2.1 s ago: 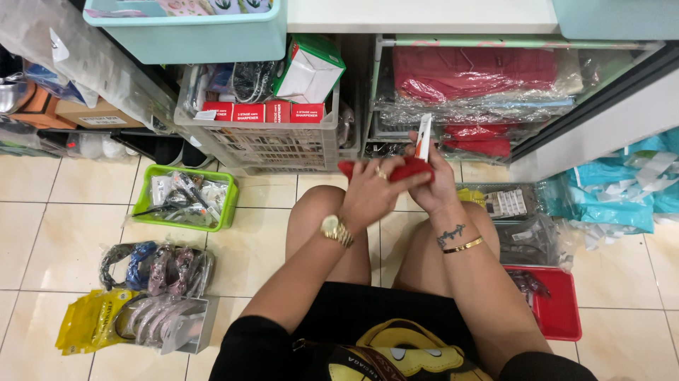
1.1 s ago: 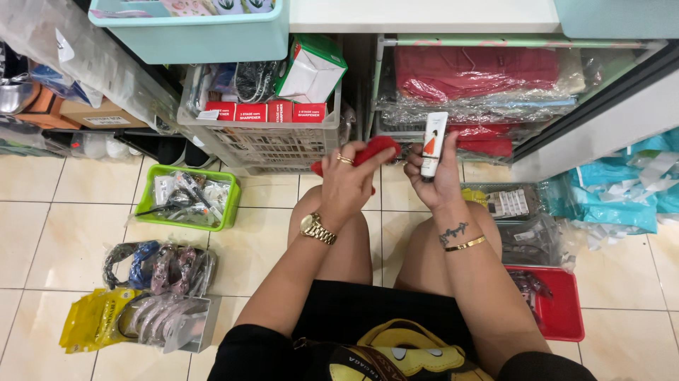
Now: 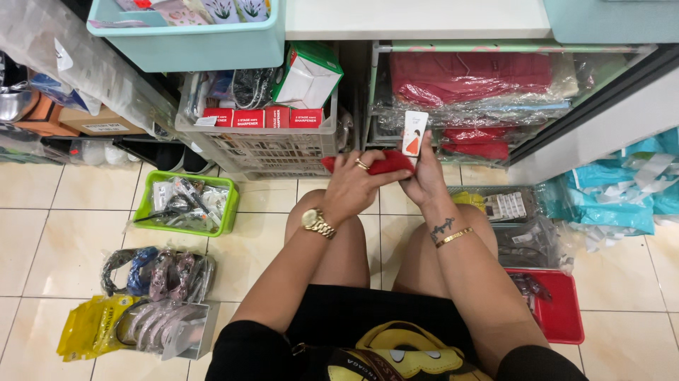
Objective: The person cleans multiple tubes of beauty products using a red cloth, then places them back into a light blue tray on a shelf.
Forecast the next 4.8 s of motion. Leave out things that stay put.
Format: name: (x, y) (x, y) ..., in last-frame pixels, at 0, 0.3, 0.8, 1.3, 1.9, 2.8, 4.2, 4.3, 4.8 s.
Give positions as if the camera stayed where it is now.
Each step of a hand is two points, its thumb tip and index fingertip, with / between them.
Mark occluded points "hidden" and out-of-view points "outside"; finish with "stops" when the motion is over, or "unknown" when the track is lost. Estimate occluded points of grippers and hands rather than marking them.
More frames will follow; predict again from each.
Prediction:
red cloth: (384, 162) (389, 164) (384, 161) (388, 126) (376, 158) (396, 166) (372, 163) (365, 152) (391, 132)
white cream tube with black cap: (413, 140) (410, 137) (415, 142) (413, 155) (413, 147) (419, 143) (421, 148) (419, 142) (414, 144)
left hand: (382, 176)/(405, 172) (389, 182)/(407, 177) (382, 177)/(402, 167) (391, 140)/(416, 131) (380, 179)/(402, 168) (396, 182)/(414, 180) (376, 183)/(398, 175) (374, 176)/(394, 162) (395, 146)/(420, 136)
right hand: (432, 130)/(405, 137) (428, 131)/(400, 135) (430, 134)/(406, 136) (423, 135)/(408, 147) (429, 134)/(407, 144) (446, 134)/(422, 142) (429, 130)/(416, 134) (435, 129)/(410, 132) (431, 130)/(406, 136)

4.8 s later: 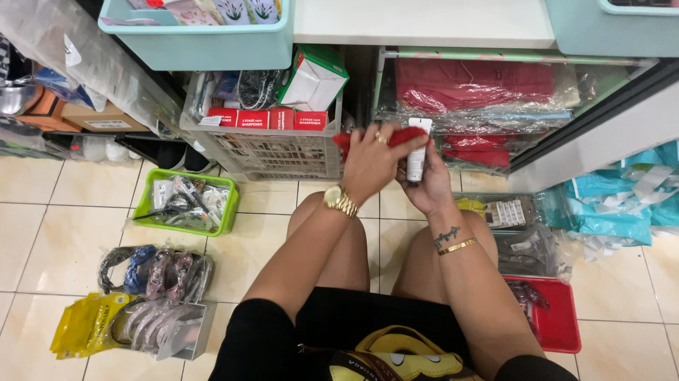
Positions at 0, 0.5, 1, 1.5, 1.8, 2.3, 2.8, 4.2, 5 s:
red cloth: (395, 138) (394, 172) (376, 170) (375, 172) (367, 172) (368, 175) (378, 201) (392, 174) (386, 175)
white cream tube with black cap: (417, 150) (417, 143) (393, 109) outside outside (176, 4) outside stops
left hand: (398, 152)/(423, 142) (395, 189)/(413, 184) (378, 173)/(396, 156) (387, 183)/(402, 167) (381, 178)/(392, 173) (381, 180)/(391, 176) (387, 186)/(391, 176) (393, 183)/(412, 168) (390, 179)/(407, 162)
right hand: (435, 136)/(409, 142) (435, 137)/(409, 140) (392, 101)/(403, 87) outside outside outside (195, 122)/(185, 106) outside outside

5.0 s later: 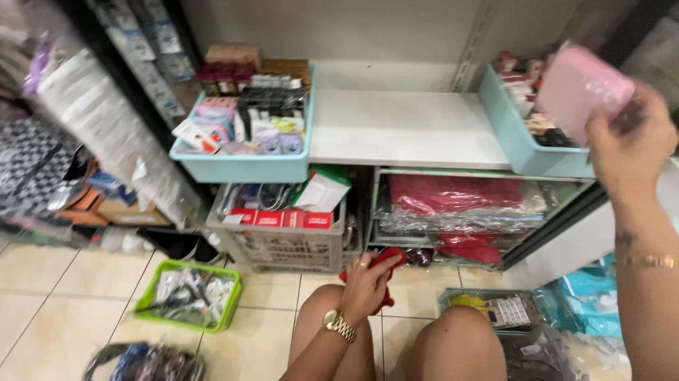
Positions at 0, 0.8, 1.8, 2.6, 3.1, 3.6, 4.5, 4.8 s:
red cloth: (382, 267) (380, 212) (410, 293) (419, 245) (400, 272) (398, 273) (389, 281) (353, 251)
pink pouch in clear wrap: (581, 93) (413, 231) (441, 251) (463, 179) (536, 10) outside hidden hidden
left hand: (385, 271)/(400, 255) (388, 220)/(394, 195) (418, 234)/(420, 241) (417, 226)/(419, 199) (408, 266)/(403, 249) (404, 268)/(401, 255) (396, 256)/(396, 242) (359, 229)/(356, 216)
right hand: (601, 113)/(627, 84) (432, 218)/(432, 223) (455, 214)/(456, 211) (501, 173)/(485, 134) unknown

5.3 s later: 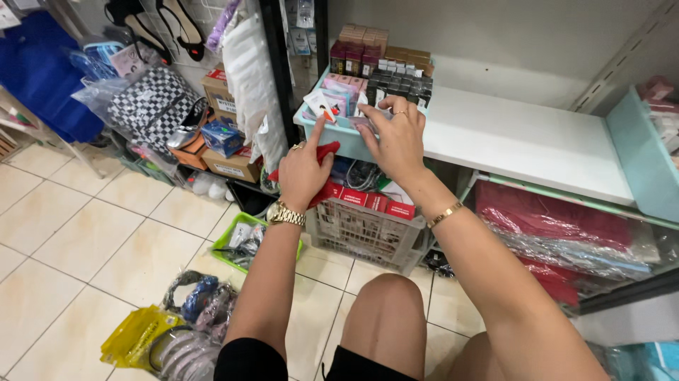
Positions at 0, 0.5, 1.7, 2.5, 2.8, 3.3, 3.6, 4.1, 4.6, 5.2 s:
red cloth: (321, 169) (317, 170) hidden outside outside (596, 32) (330, 150) (308, 143) (313, 145) (328, 208)
light blue tray of tubes and boxed cosmetics: (366, 101) (366, 101) (366, 101) (366, 101) (366, 101) (366, 101) (366, 101) (368, 93) (365, 101) (394, 155)
right hand: (362, 126)/(363, 108) (389, 123)/(397, 103) (502, 210)/(510, 191) (498, 257)/(497, 250) (488, 256)/(486, 249) (465, 246)/(463, 241) (415, 199)/(418, 186) (393, 164)/(396, 135) (398, 164)/(402, 148) (435, 228)/(435, 211)

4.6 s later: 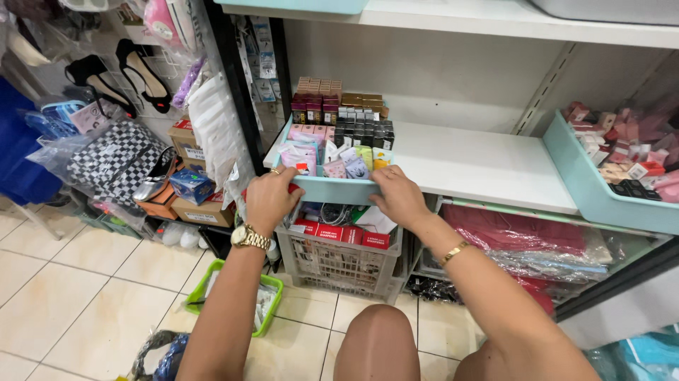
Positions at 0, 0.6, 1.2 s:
red cloth: (291, 188) (311, 247) (346, 309)
light blue tray of tubes and boxed cosmetics: (335, 146) (366, 197) (512, 277)
left hand: (300, 193)/(298, 177) (325, 249)/(322, 233) (378, 298)/(365, 274)
right hand: (371, 198)/(373, 184) (412, 254)/(410, 239) (547, 329)/(555, 290)

